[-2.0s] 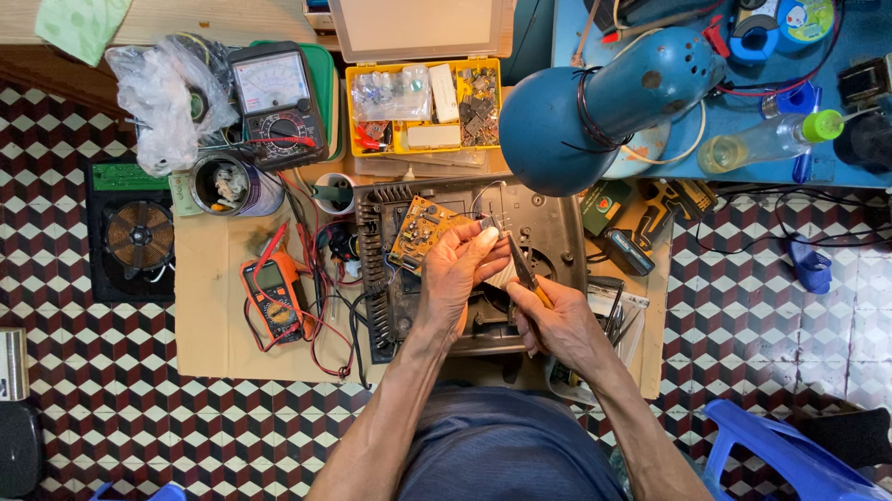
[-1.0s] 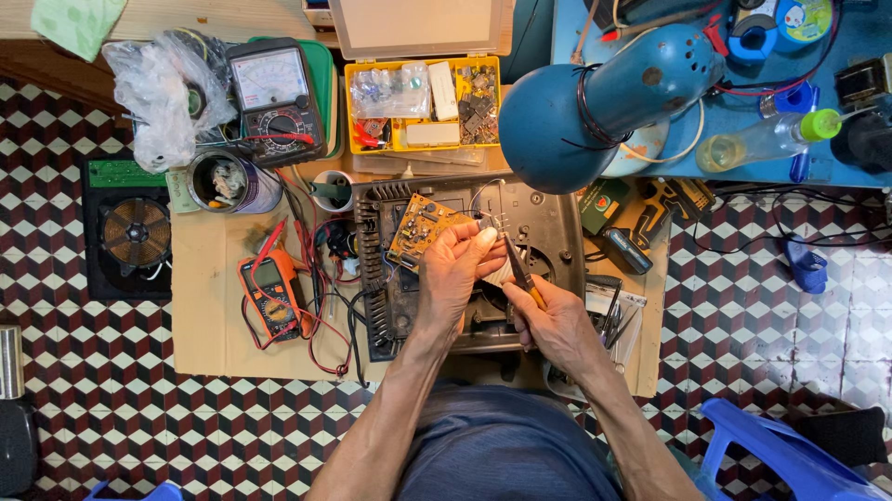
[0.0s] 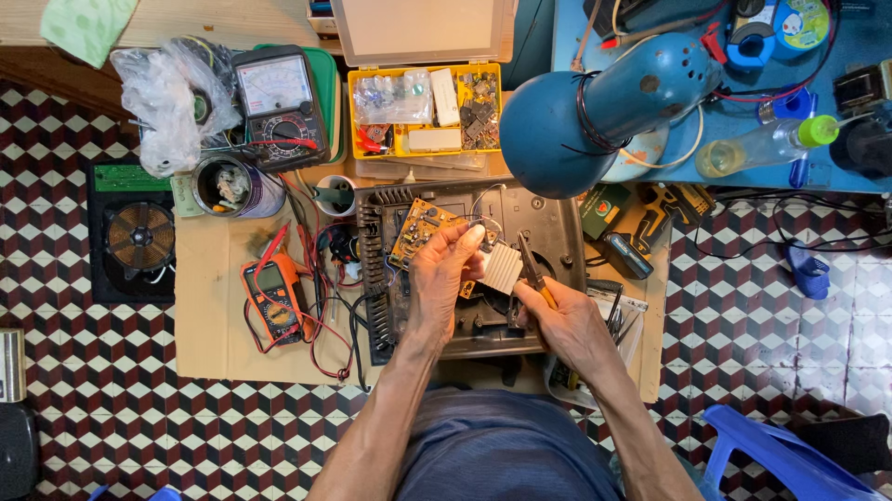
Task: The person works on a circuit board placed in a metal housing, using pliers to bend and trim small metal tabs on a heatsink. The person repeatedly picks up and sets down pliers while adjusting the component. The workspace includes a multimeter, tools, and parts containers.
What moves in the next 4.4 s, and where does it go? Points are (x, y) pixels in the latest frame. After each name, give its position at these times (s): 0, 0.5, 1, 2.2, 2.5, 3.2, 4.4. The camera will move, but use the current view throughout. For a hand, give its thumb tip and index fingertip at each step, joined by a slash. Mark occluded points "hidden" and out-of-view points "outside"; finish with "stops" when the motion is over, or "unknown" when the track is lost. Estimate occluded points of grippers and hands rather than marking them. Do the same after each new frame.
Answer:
small black component with metal legs: (479, 227) (482, 227) (487, 222) (491, 230) stops
left hand: (474, 234)/(477, 230) (465, 219)/(468, 216) (472, 220)/(481, 217) (484, 224)/(490, 226) (490, 219)/(495, 215) (491, 240)/(499, 229) (497, 241)/(501, 234)
right hand: (523, 289)/(525, 314) (521, 291)/(520, 277) (517, 289)/(518, 270) (513, 293)/(507, 287) (514, 293)/(508, 294) (532, 289)/(522, 311) (537, 290)/(521, 306)

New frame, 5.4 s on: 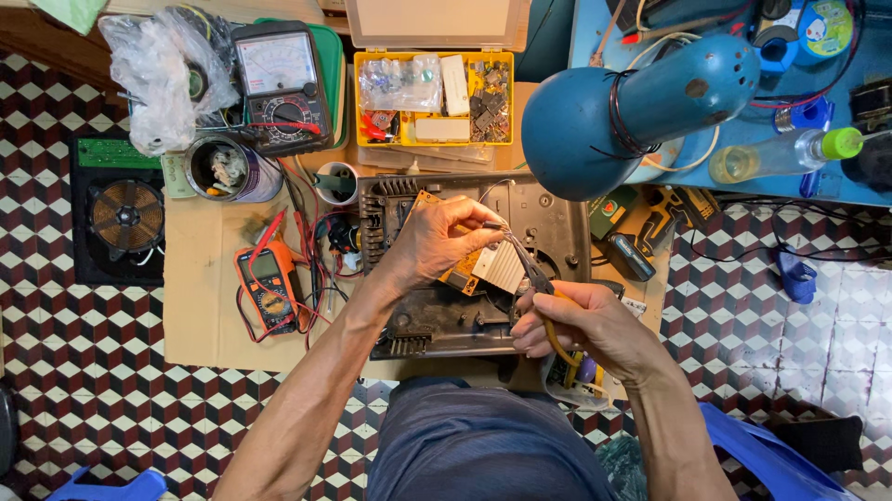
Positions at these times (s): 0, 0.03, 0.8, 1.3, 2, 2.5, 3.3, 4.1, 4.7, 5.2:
yellow-handled needle-nose pliers: (542, 288) (542, 287) (540, 286) (536, 286) (535, 289) (604, 297) (592, 336) hidden hidden hidden
small black component with metal legs: (496, 227) (496, 226) (498, 234) (496, 235) (495, 238) (482, 229) (454, 322) (349, 367) (276, 407) (307, 386)
left hand: (499, 235)/(501, 227) (499, 234)/(501, 227) (498, 240)/(501, 231) (498, 242)/(502, 233) (495, 245)/(498, 236) (475, 233)/(474, 226) (454, 314)/(448, 303) (339, 366)/(339, 350) (264, 406)/(269, 387) (296, 384)/(304, 365)
right hand: (544, 293)/(525, 305) (543, 292)/(524, 305) (538, 290)/(519, 303) (535, 290)/(518, 306) (534, 291)/(517, 307) (607, 304)/(585, 311) (583, 349)/(586, 336) (509, 321)/(511, 318) (512, 294)/(514, 302) (509, 336)/(510, 339)

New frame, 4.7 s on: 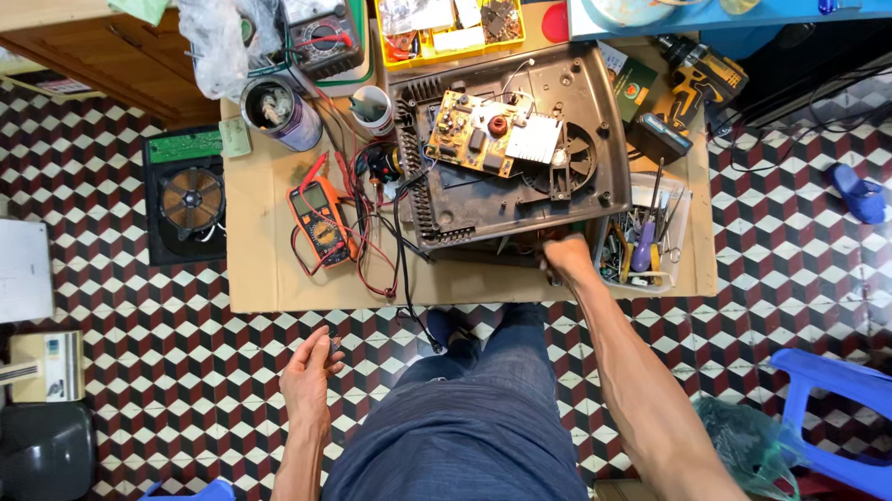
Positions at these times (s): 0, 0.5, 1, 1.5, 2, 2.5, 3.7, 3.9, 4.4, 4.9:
small black component with metal legs: (333, 347) (359, 326) (421, 355) (455, 410) (489, 422) (485, 392) (502, 365) (492, 351) (465, 311) (440, 274)
orange-handled cutters: hidden (528, 259) (629, 225) (630, 209) stops
red-handled scissors: hidden hidden hidden hidden (487, 207) (538, 244) (718, 72) stops
left hand: (323, 341)/(326, 331) (349, 320)/(354, 310) (410, 342)/(414, 338) (441, 408)/(445, 397) (474, 414)/(481, 405) (469, 380)/(477, 364) (486, 355)/(492, 347) (461, 315)/(468, 309) (437, 238)/(446, 235) (428, 269)/(436, 265)
right hand: (535, 240)/(539, 251) (538, 271)/(540, 277) (611, 253)/(621, 250) (490, 233)/(483, 214) (514, 225)/(499, 217) (548, 268)/(533, 258) (566, 293)/(566, 286) (535, 270)/(528, 259) (526, 209)/(531, 206) (492, 282)/(496, 277)

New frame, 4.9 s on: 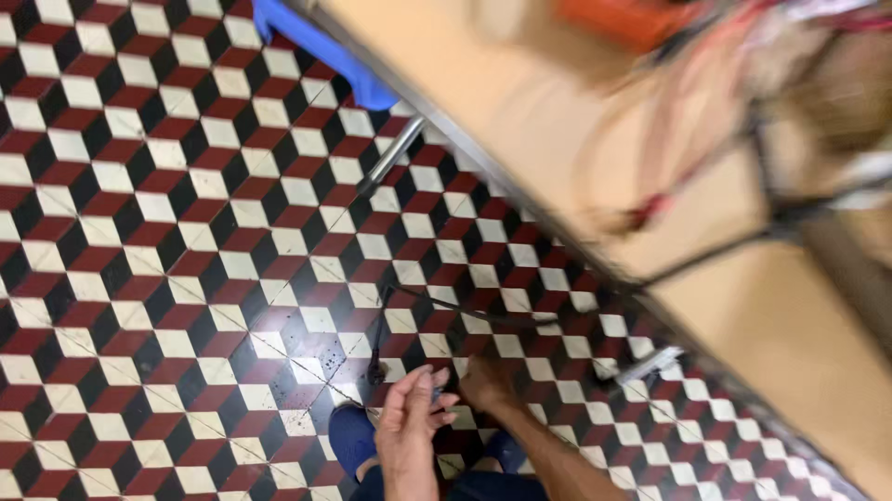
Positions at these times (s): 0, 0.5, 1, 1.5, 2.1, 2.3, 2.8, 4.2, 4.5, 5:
small black component with metal legs: (436, 391) (483, 490) outside hidden hidden hidden hidden hidden hidden hidden
dark housing with circuit board and heatsink: (770, 491) (770, 491) (770, 491) (770, 491) (856, 327) (780, 321) (584, 452) (848, 317) (831, 320) (858, 340)
left hand: (425, 381)/(433, 369) outside/(515, 489) outside (474, 299)/(475, 300) (547, 229)/(497, 246) (548, 237)/(489, 258) (257, 332)/(243, 347) (595, 180)/(554, 198) (638, 186)/(560, 208) (586, 137)/(519, 163)
right hand: (468, 376)/(473, 370) outside outside outside/(794, 493) outside/(889, 316) (826, 312)/(792, 317) (726, 374)/(687, 347) outside outside outside

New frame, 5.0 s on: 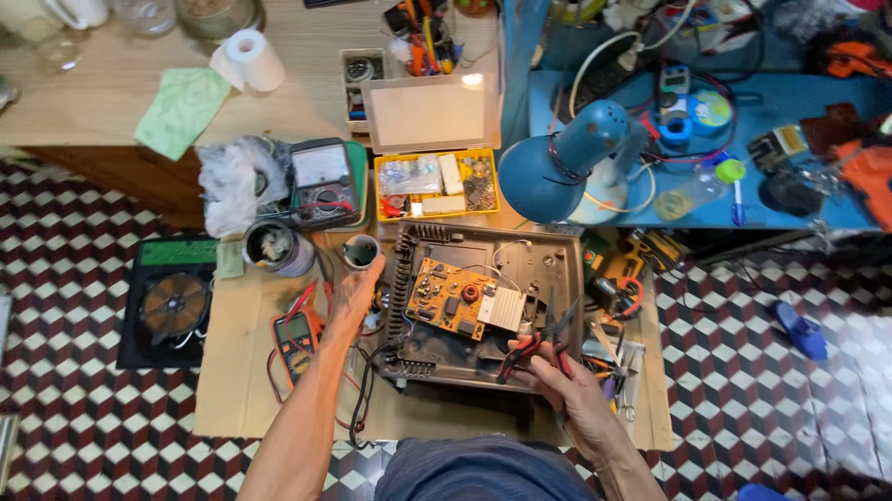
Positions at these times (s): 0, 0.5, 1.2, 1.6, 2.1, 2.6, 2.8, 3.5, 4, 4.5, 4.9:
small black component with metal legs: hidden (457, 253) (479, 244) (479, 244) (483, 246) (482, 250) (480, 252) (485, 250) stops
red-and-black needle-nose pliers: (544, 345) (543, 315) (504, 273) (507, 270) (511, 271) (512, 271) (513, 271) (515, 275) (517, 275) (513, 273) (508, 273)
left hand: (381, 261)/(379, 276) (457, 259)/(458, 248) (480, 249)/(480, 241) (480, 250)/(482, 242) (484, 252)/(486, 247) (483, 256)/(487, 251) (482, 258)/(486, 253) (486, 254)/(490, 249) stops
right hand: (541, 359)/(522, 345) (533, 320)/(511, 325) (502, 290)/(483, 307) (507, 289)/(491, 305) (510, 290)/(492, 306) (516, 289)/(496, 307) (516, 291)/(501, 310) (517, 297)/(505, 319) (518, 298)/(508, 319) (514, 295)/(502, 315) (509, 295)/(492, 314)

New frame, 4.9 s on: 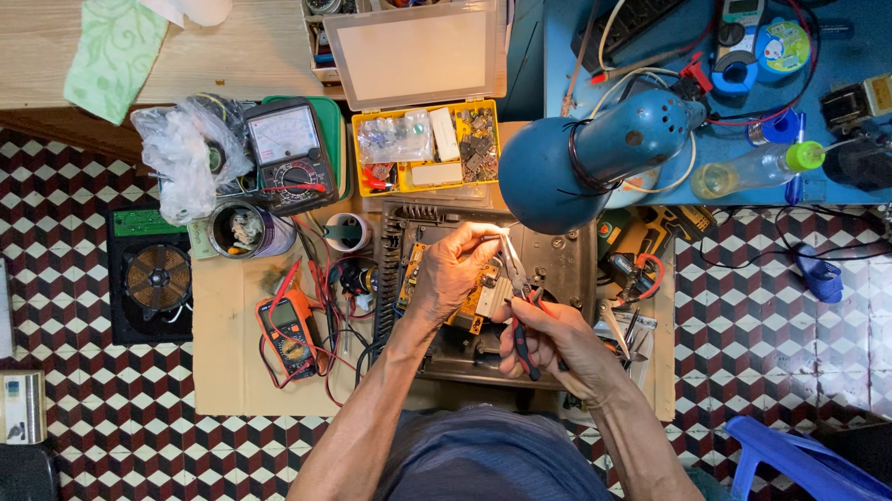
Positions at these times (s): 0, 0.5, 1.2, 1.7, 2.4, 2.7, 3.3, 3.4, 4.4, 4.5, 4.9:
small black component with metal legs: (498, 237) (499, 234) (501, 235) (495, 236) (489, 231) (491, 237) (494, 239) (494, 238) (487, 250) stops
red-and-black needle-nose pliers: (523, 296) (524, 295) (523, 292) (539, 298) (537, 285) (533, 297) (526, 298) (525, 297) (537, 294) (539, 296) (535, 307)
left hand: (496, 244)/(499, 234) (497, 243)/(500, 232) (501, 242)/(503, 228) (494, 243)/(497, 223) (485, 237)/(488, 212) (485, 236)/(491, 225) (489, 235)/(495, 226) (488, 235)/(494, 226) (485, 256)/(481, 246) (491, 260)/(497, 246) (490, 263)/(495, 253)
right hand: (523, 301)/(503, 318) (525, 297)/(507, 318) (524, 294)/(505, 315) (531, 308)/(514, 310) (533, 303)/(538, 283) (528, 309)/(518, 319) (523, 304)/(511, 317) (523, 304)/(511, 317) (536, 315)/(550, 330) (536, 315)/(544, 333) (534, 316)/(524, 337)

